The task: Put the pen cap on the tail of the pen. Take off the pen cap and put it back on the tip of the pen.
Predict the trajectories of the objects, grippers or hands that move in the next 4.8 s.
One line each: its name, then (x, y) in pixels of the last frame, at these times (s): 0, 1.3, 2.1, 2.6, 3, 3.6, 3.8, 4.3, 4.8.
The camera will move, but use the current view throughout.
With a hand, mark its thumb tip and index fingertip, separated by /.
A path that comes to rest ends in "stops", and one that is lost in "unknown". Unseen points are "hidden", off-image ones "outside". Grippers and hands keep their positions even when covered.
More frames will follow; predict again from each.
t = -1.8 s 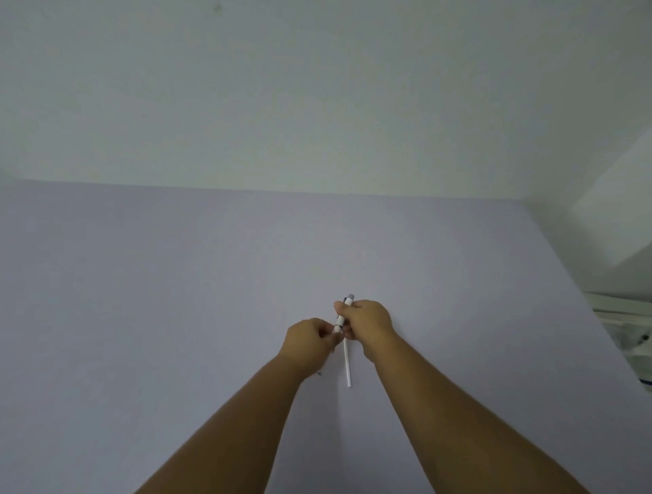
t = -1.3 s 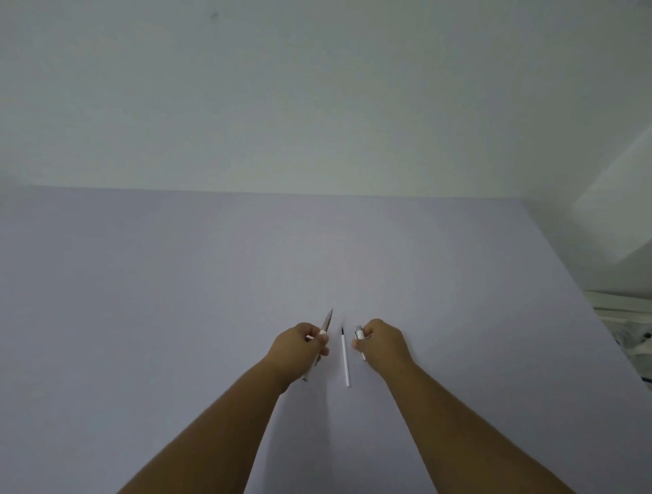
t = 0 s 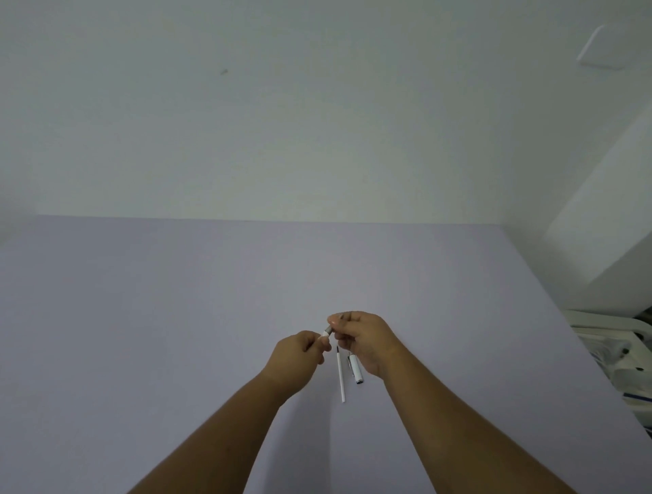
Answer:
white pen barrel: (318, 341) (320, 336) (322, 340) (319, 340) (321, 337) (314, 352) (315, 356) (325, 356) (320, 361)
silver pen grip section: (333, 325) (339, 318) (335, 326) (338, 321) (344, 312) (366, 354) (364, 359) (366, 367) (366, 367)
clear pen refill with dark ink: hidden hidden hidden hidden (332, 326) (334, 333) (336, 338) (345, 338) (378, 362)
left hand: (321, 331)/(329, 346) (322, 326)/(326, 341) (324, 329)/(327, 343) (321, 329)/(325, 342) (325, 328)/(330, 328) (320, 344)/(328, 347) (323, 349)/(331, 351) (332, 348)/(340, 349) (324, 356)/(329, 356)
right hand: (330, 321)/(327, 324) (335, 322)/(329, 313) (331, 310)/(330, 317) (334, 319)/(336, 302) (346, 314)/(347, 294) (373, 360)/(365, 352) (369, 364)/(366, 358) (352, 338)/(349, 341) (372, 353)/(379, 362)

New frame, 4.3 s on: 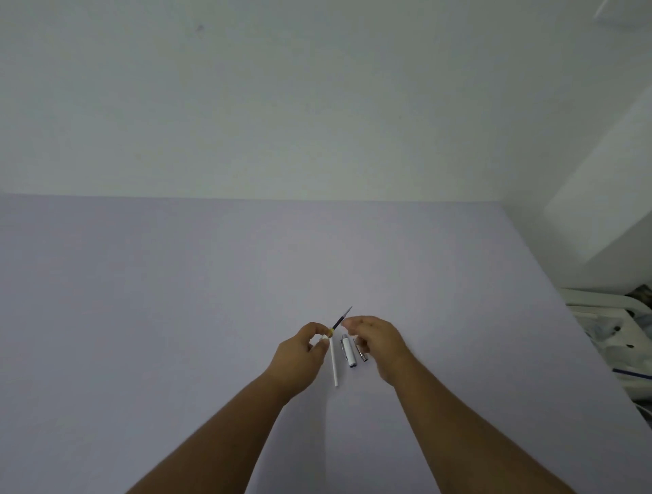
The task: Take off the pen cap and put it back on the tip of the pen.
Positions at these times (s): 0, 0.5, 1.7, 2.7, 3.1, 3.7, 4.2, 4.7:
white pen barrel: (318, 341) (313, 347) (293, 354) (313, 342) (305, 343) (307, 346) (312, 346) (313, 345)
silver pen grip section: (362, 351) (362, 351) (362, 351) (362, 351) (362, 351) (360, 316) (355, 309) (341, 320)
white pen refill: (333, 360) (333, 360) (319, 342) (324, 334) (320, 331) (323, 335) stops
clear pen refill with dark ink: (338, 323) (373, 345) (369, 347) hidden hidden hidden hidden hidden
left hand: (325, 333)/(333, 334) (317, 341)/(322, 341) (296, 352)/(301, 349) (319, 336)/(325, 335) (317, 332)/(321, 340) (318, 336)/(323, 341) (324, 336)/(329, 342) (323, 334)/(326, 342)
right hand: (345, 322)/(343, 325) (367, 336)/(373, 345) (327, 345)/(323, 344) (329, 318)/(330, 332) (369, 330)/(366, 337) (360, 315)/(355, 321) (355, 310)/(352, 310) (342, 320)/(337, 313)

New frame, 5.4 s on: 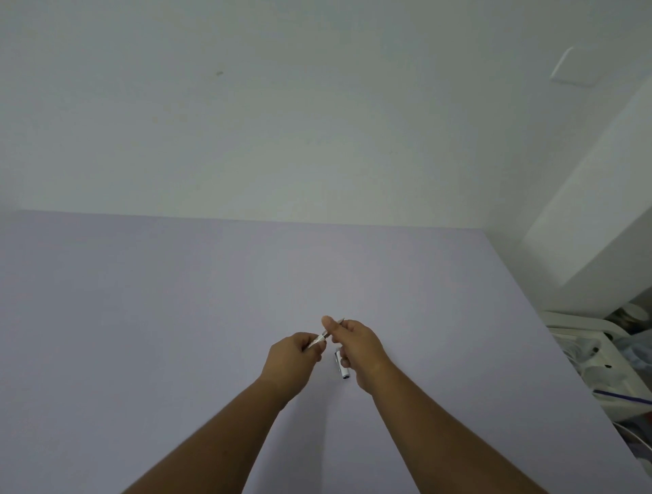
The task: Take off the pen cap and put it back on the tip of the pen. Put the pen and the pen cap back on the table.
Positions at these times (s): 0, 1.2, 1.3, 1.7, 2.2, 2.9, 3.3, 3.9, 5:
white pen barrel: (313, 344) (314, 344) (314, 343) (315, 344) (316, 343) (315, 340) (316, 337) (305, 358) (307, 370)
white pen cap with clip: (342, 365) (342, 365) (342, 365) (342, 365) (342, 365) (342, 365) (342, 365) (342, 365) (324, 318)
silver pen grip section: (330, 330) (335, 330) (333, 330) (337, 329) (338, 327) (337, 325) (337, 321) (314, 322) (316, 341)
left hand: (319, 335)/(321, 349) (318, 339)/(320, 345) (317, 339)/(318, 345) (320, 337)/(321, 345) (321, 337)/(323, 348) (321, 335)/(322, 345) (319, 328)/(322, 339) (311, 338)/(314, 343) (318, 351)/(318, 353)
right hand: (324, 317)/(326, 333) (324, 322)/(327, 336) (327, 324)/(322, 328) (324, 321)/(328, 337) (325, 320)/(323, 330) (325, 318)/(327, 332) (327, 315)/(328, 330) (345, 330)/(345, 340) (320, 317)/(319, 318)

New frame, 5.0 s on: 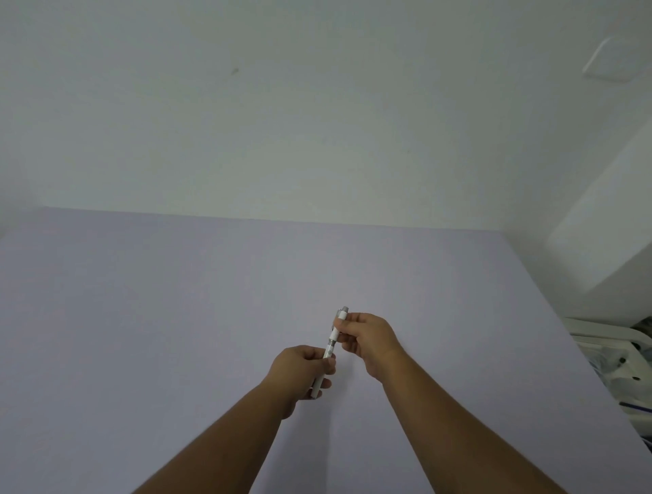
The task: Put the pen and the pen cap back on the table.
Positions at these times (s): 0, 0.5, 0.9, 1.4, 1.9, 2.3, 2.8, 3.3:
white pen cap with clip: (339, 323) (338, 325) (331, 323) (325, 343) stops
clear pen refill with dark ink: hidden hidden (377, 365) (365, 366) (354, 366) stops
left hand: (333, 357)/(333, 359) (338, 355)/(339, 359) (331, 350)/(330, 353) (328, 369)/(323, 368) (332, 368)/(325, 370) (333, 367)/(322, 373) stops
right hand: (335, 322)/(333, 323) (333, 325)/(332, 327) (373, 326)/(368, 332) (371, 367)/(370, 366) (358, 368)/(357, 365) (352, 367)/(352, 368) (348, 366)/(352, 369) (351, 356)/(354, 368)

